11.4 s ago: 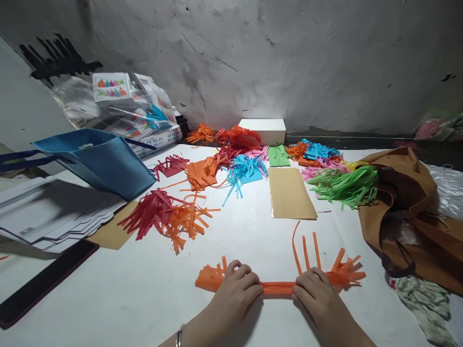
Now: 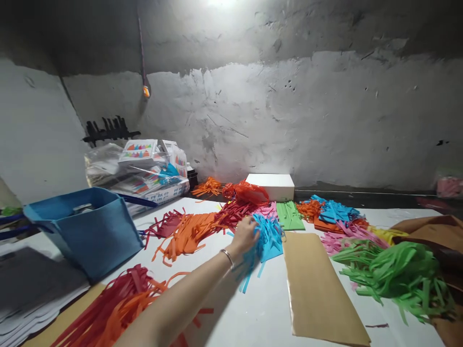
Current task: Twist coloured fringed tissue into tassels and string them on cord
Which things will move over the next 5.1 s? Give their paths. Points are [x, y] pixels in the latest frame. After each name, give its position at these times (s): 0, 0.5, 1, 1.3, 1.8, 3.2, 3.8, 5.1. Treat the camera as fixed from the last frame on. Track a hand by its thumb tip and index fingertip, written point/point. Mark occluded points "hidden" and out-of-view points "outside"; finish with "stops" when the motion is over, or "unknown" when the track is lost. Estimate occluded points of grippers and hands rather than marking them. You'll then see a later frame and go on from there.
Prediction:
stack of folded blue fringed tissue: [263, 241] [255, 245] outside outside outside outside outside outside
left hand: [258, 237]/[256, 229] [255, 255]/[250, 265] outside outside outside outside outside outside

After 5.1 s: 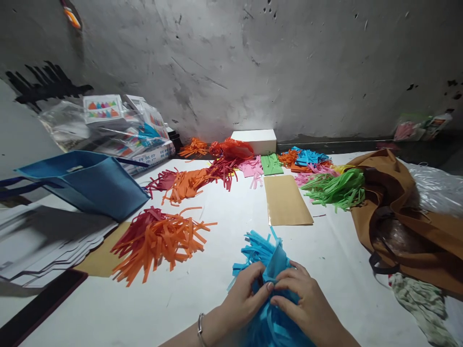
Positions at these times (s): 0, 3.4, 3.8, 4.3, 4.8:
stack of folded blue fringed tissue: [271, 281] [229, 180] stops
blue fringed tissue sheet: hidden [265, 303] [261, 325] [274, 337] outside
left hand: [274, 281]/[266, 289] [196, 304]/[229, 281] outside/[276, 341] outside outside
right hand: [273, 295]/[272, 297] [286, 338]/[277, 325] outside outside/[353, 341] outside

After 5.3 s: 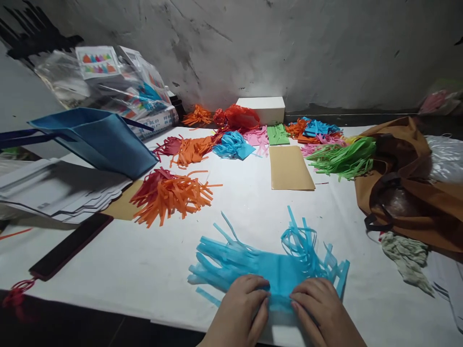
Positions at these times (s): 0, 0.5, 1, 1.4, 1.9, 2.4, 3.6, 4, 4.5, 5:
blue fringed tissue sheet: [279, 284] [278, 280] [275, 272] [277, 276] [274, 276] [275, 278] [271, 281] [276, 285] [280, 281] [277, 271]
left hand: [263, 300]/[275, 299] [261, 288]/[267, 294] [261, 264]/[262, 269] [270, 285]/[274, 288] [253, 269]/[256, 277] [264, 279]/[268, 278] [264, 283]/[266, 287] [265, 281]/[265, 288] [262, 275]/[266, 278] [266, 278]/[268, 283]
right hand: [300, 298]/[293, 303] [296, 288]/[285, 286] [291, 286]/[279, 282] [286, 291]/[276, 287] [295, 272]/[295, 280] [281, 280]/[278, 286] [275, 279]/[274, 286] [294, 287]/[283, 287] [295, 273]/[290, 279] [288, 271]/[286, 287]

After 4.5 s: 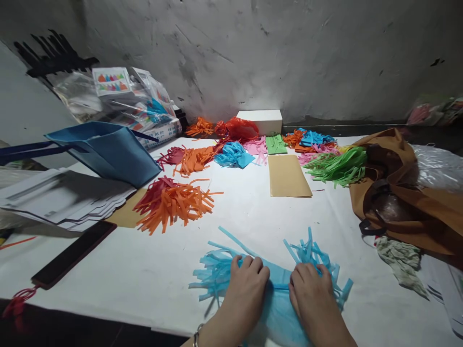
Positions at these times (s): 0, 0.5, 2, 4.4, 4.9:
blue fringed tissue sheet: [280, 286] [277, 276] [338, 224] hidden [334, 218]
left hand: [262, 281]/[266, 284] [266, 284]/[268, 289] [276, 269]/[283, 256] [392, 204]/[386, 207] [332, 219]/[325, 224]
right hand: [294, 278]/[289, 284] [288, 276]/[286, 292] [373, 233]/[371, 232] unknown

